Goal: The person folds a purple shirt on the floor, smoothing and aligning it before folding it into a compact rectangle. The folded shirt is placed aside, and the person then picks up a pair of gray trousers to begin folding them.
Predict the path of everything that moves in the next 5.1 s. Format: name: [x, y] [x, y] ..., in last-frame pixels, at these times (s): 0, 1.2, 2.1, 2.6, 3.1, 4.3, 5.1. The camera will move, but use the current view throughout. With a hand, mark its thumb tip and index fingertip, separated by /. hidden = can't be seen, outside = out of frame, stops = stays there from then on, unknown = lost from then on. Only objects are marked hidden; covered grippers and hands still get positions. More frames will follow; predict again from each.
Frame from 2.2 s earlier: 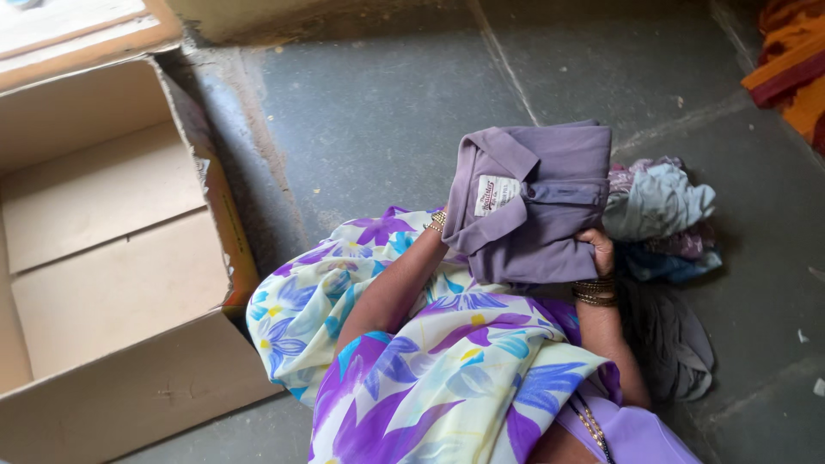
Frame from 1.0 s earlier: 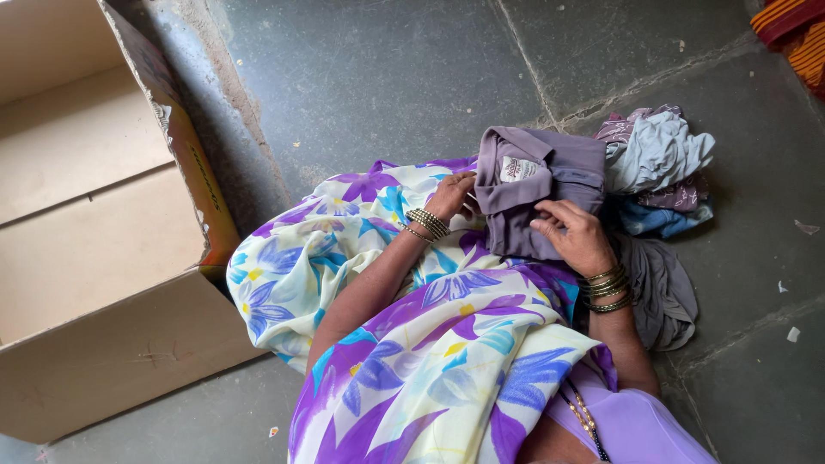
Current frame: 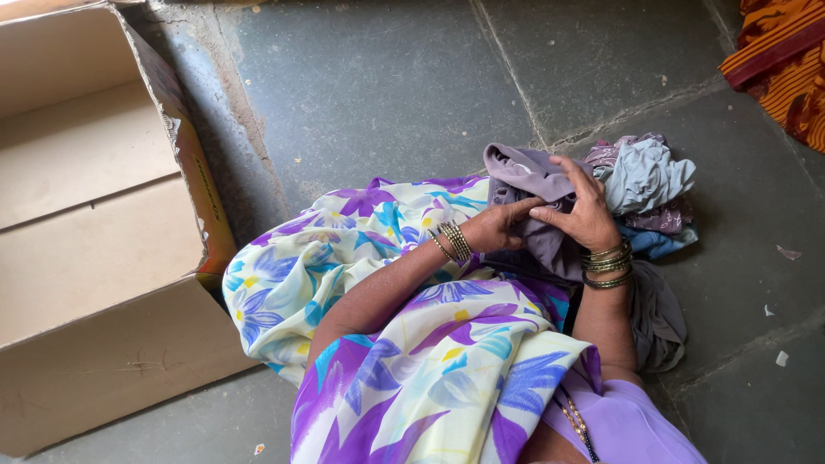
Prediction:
left hand: [518, 246]/[540, 199] [483, 175]/[503, 184] [498, 246]/[481, 230] [471, 245]/[479, 234] [486, 259]/[483, 248] [484, 212]/[487, 218] [507, 194]/[506, 211]
right hand: [532, 214]/[554, 164] [571, 270]/[573, 255] [567, 272]/[575, 256] [570, 277]/[565, 266] [562, 285]/[564, 272] [533, 201]/[531, 193] [551, 252]/[566, 243]

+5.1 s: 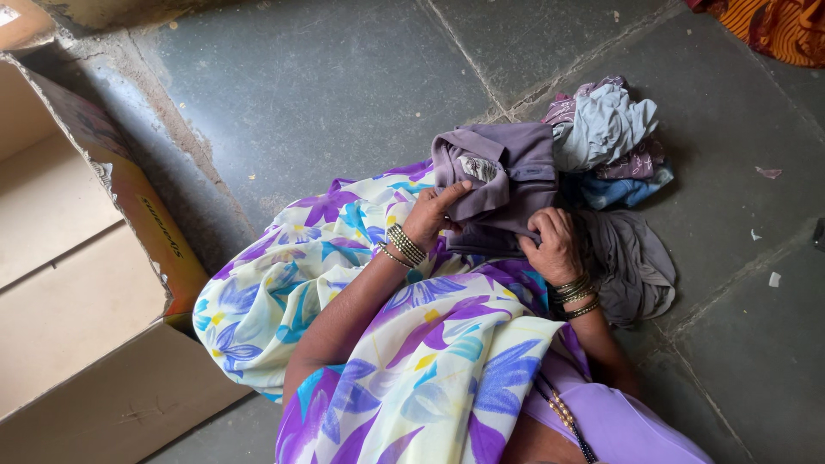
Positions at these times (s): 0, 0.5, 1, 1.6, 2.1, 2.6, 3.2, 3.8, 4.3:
left hand: [463, 186]/[467, 203] [461, 215]/[441, 229] [451, 217]/[453, 200] [457, 226]/[459, 203] [476, 220]/[476, 205] [439, 219]/[442, 204] [440, 231]/[434, 218] [455, 233]/[453, 193] [456, 220]/[467, 204]
right hand: [520, 237]/[532, 226] [533, 250]/[526, 241] [502, 246]/[491, 240] [479, 254]/[458, 231] [520, 205]/[506, 182] [508, 216]/[482, 182] [483, 232]/[474, 187] [522, 178]/[526, 149] [510, 191]/[511, 174]

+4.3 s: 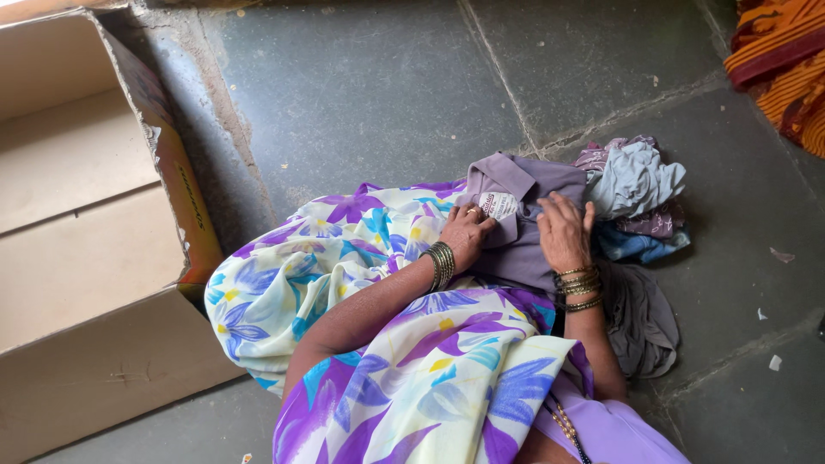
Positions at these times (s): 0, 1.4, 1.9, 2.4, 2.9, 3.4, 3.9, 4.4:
purple polo shirt: [523, 219] [529, 208] [524, 219] [521, 212] [526, 214] [526, 215] [521, 220] [523, 178]
left hand: [482, 234]/[495, 221] [492, 187]/[488, 150] [517, 239]/[537, 206] [516, 239]/[536, 206] [512, 239]/[532, 205] [513, 229]/[519, 188] [467, 221]/[450, 188] [418, 187]/[414, 182]
right hand: [539, 214]/[542, 198] [515, 181]/[515, 158] [541, 151]/[539, 151] [528, 149]/[530, 143] [577, 161]/[585, 151] [573, 205]/[568, 205] [564, 218]/[571, 197] [552, 166]/[561, 148]

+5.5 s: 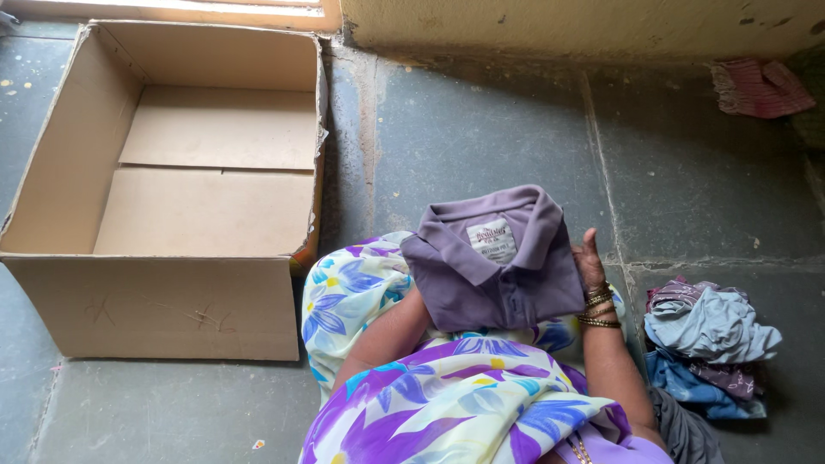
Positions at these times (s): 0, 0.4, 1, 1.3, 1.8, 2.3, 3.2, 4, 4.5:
purple polo shirt: [495, 262] [486, 262] [461, 202] [459, 206] [456, 206] [458, 205] [457, 204] [457, 203] [464, 202]
left hand: [462, 230]/[490, 228] [428, 216]/[465, 218] [426, 194]/[413, 208] [431, 235]/[403, 220] [427, 239]/[415, 237] [419, 238]/[410, 234] [414, 234]/[410, 233] [420, 236]/[409, 228] [424, 176]/[410, 167]
right hand: [596, 230]/[541, 232] [532, 258]/[529, 235] [492, 195]/[504, 184] [489, 208]/[512, 190] [503, 200]/[507, 205] [496, 205]/[502, 208] [500, 176]/[502, 171] [495, 214]/[507, 202] [501, 187]/[502, 182]

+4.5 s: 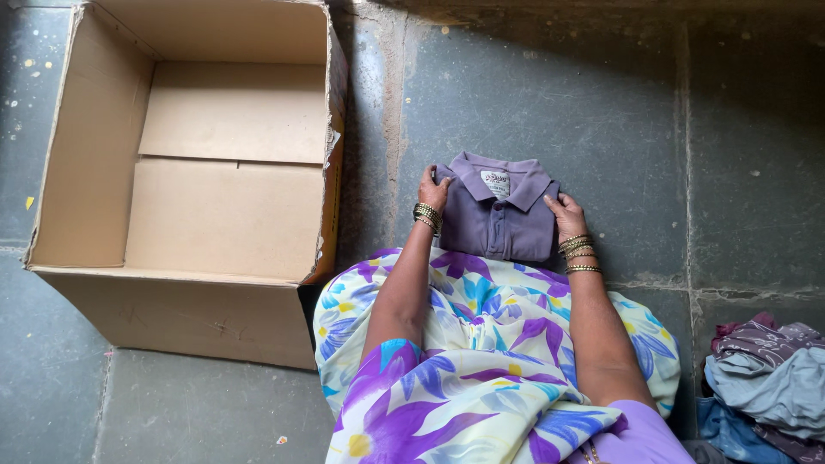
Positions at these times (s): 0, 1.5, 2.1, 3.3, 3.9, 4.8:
left hand: [451, 174]/[435, 161] [463, 166]/[470, 173] [450, 178]/[452, 167] [458, 178]/[466, 162] [449, 161]/[452, 173] [454, 176]/[440, 152]
right hand: [543, 195]/[545, 187] [502, 182]/[504, 167] [487, 192]/[487, 163] [486, 184]/[480, 169] [482, 185]/[474, 169] [505, 178]/[503, 175]

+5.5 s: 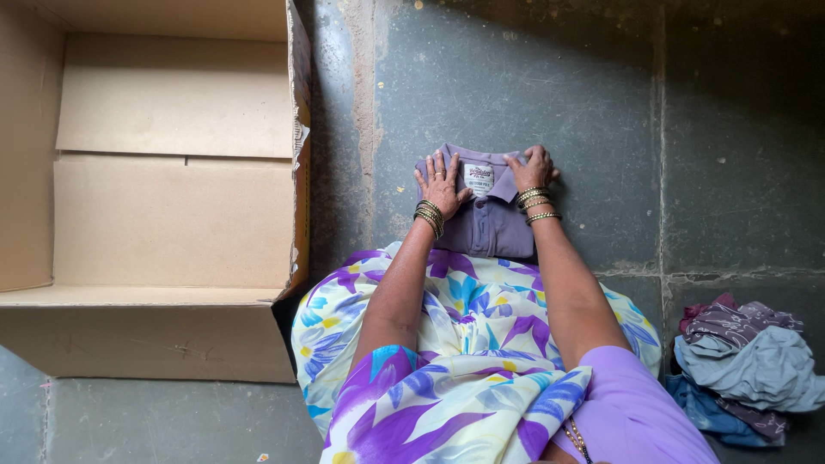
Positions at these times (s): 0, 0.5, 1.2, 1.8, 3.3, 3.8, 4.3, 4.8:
left hand: [472, 190]/[455, 152] [470, 193]/[454, 154] [474, 290]/[485, 266] [480, 282]/[489, 270] [482, 275]/[481, 271] [451, 230]/[448, 225] [419, 219]/[418, 218] [421, 223]/[416, 218]
right hand: [504, 153]/[528, 146] [469, 181]/[503, 158] [543, 172]/[541, 180] [538, 171]/[540, 168] [533, 168]/[543, 160] [484, 179]/[489, 178] [460, 184]/[476, 180] [451, 222]/[474, 190]

